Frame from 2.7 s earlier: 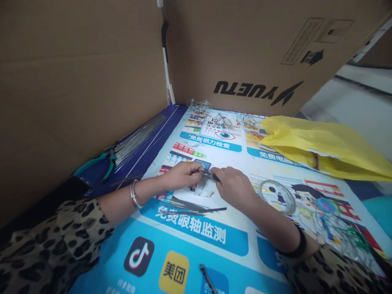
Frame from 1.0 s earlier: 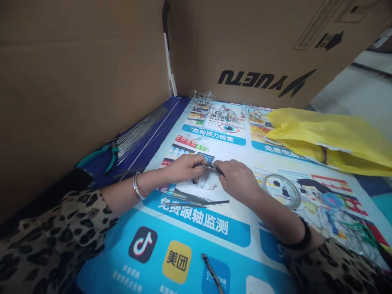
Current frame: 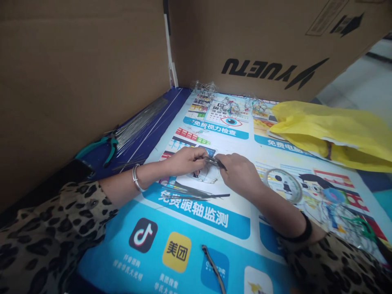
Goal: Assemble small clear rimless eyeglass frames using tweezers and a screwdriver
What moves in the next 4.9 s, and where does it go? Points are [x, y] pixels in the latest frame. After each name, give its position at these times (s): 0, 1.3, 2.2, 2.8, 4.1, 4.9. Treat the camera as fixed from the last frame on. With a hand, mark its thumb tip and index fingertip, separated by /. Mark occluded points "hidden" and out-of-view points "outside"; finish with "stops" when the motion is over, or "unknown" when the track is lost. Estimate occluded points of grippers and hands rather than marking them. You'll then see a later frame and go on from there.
dark needle-nose pliers: [219, 163] [219, 163] [226, 158] [226, 157] [232, 157] [228, 157]
small thin silver wire frame: [208, 167] [206, 167] [208, 164] [209, 163] [211, 156] [211, 158]
left hand: [204, 164]/[206, 166] [207, 162]/[206, 163] [208, 162]/[205, 165] [208, 162]/[204, 166] [211, 156]/[212, 155] [215, 153]/[214, 158]
right hand: [223, 167]/[217, 160] [223, 166]/[217, 161] [230, 159]/[225, 155] [229, 159]/[224, 156] [230, 160]/[233, 165] [225, 159]/[227, 165]

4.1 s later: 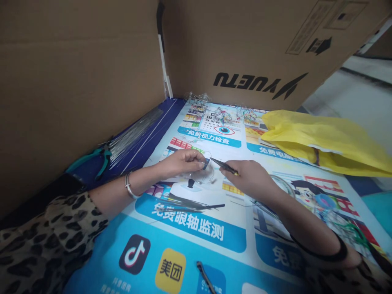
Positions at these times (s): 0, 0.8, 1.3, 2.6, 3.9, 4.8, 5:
dark needle-nose pliers: [225, 167] [222, 166] [221, 168] [215, 173] [215, 168] stops
small thin silver wire frame: [205, 166] [204, 168] [200, 171] [198, 174] [198, 166] stops
left hand: [204, 167]/[205, 165] [208, 164]/[207, 168] [205, 167]/[205, 170] [204, 169]/[202, 173] [201, 162]/[200, 167] stops
right hand: [224, 170]/[226, 174] [218, 168]/[221, 174] [216, 173]/[215, 173] [220, 175]/[216, 174] stops

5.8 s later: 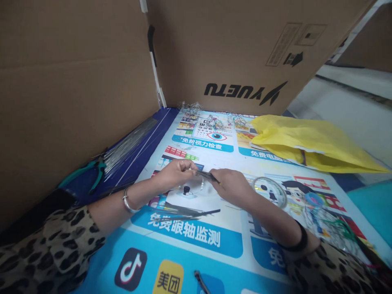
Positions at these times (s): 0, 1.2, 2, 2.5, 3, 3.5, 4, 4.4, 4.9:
dark needle-nose pliers: [210, 176] [216, 174] [222, 173] [204, 162] [209, 166] [212, 167] [217, 166] [220, 175] [215, 174]
small thin silver wire frame: [194, 176] [189, 155] [188, 155] [188, 159] [184, 160] [181, 155] [183, 156] [185, 154] [187, 158]
left hand: [197, 174]/[196, 175] [190, 161]/[187, 170] [187, 164]/[186, 160] [185, 167]/[190, 170] [181, 168]/[184, 171] [178, 163]/[181, 161] [181, 163]/[180, 166] [182, 162]/[181, 164] [185, 164]/[187, 163]
right hand: [211, 179]/[213, 182] [218, 180]/[220, 182] [220, 176]/[226, 177] [204, 167]/[202, 158] [210, 169]/[212, 165] [212, 169]/[214, 167] [214, 168]/[223, 171] [215, 177]/[227, 184] [209, 176]/[221, 182]

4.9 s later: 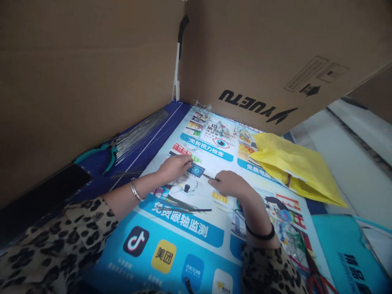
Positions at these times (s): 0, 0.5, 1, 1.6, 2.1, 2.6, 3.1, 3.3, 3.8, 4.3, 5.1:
dark needle-nose pliers: [214, 179] [209, 176] [213, 179] [208, 173] [201, 173] [203, 173] [202, 174] [202, 175] [204, 174] [204, 174] [201, 174]
small thin silver wire frame: [192, 160] [192, 164] [193, 165] [192, 171] [189, 172] [190, 172] [191, 173] [191, 174] [189, 173] stops
left hand: [190, 164]/[192, 164] [191, 164]/[193, 166] [192, 166]/[194, 167] [188, 168]/[192, 166] [186, 172]/[185, 170] [188, 170]/[187, 170] [187, 170]/[188, 172] [187, 171]/[188, 172] [186, 173]/[188, 169] [185, 171]/[184, 172] [187, 170]/[185, 173]
right hand: [209, 180]/[217, 186] [205, 178]/[211, 182] [207, 181]/[214, 184] [205, 176]/[209, 174] [201, 177]/[202, 168] [204, 177]/[205, 169] [204, 179]/[205, 172] [204, 180]/[205, 174] [205, 180]/[205, 171] [206, 179]/[207, 172] [204, 180]/[204, 172]

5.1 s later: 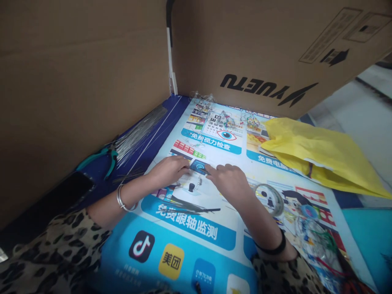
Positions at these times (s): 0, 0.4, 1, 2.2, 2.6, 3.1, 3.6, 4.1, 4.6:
dark needle-nose pliers: [206, 171] [206, 172] [207, 172] [207, 171] [207, 171] [207, 172] [207, 173] [215, 175] [211, 172]
left hand: [189, 169]/[188, 172] [190, 173]/[190, 174] [193, 166]/[194, 167] [195, 163]/[194, 165] [195, 163]/[193, 165] [195, 163]/[193, 165] [191, 166]/[189, 168] [191, 169]/[189, 169] [191, 169]/[190, 170]
right hand: [209, 178]/[209, 169] [209, 177]/[208, 169] [209, 177]/[209, 169] [209, 177]/[208, 168] [209, 177]/[208, 169] [209, 177]/[207, 169] [209, 178]/[210, 172] [214, 176]/[222, 181] [206, 173]/[214, 178]

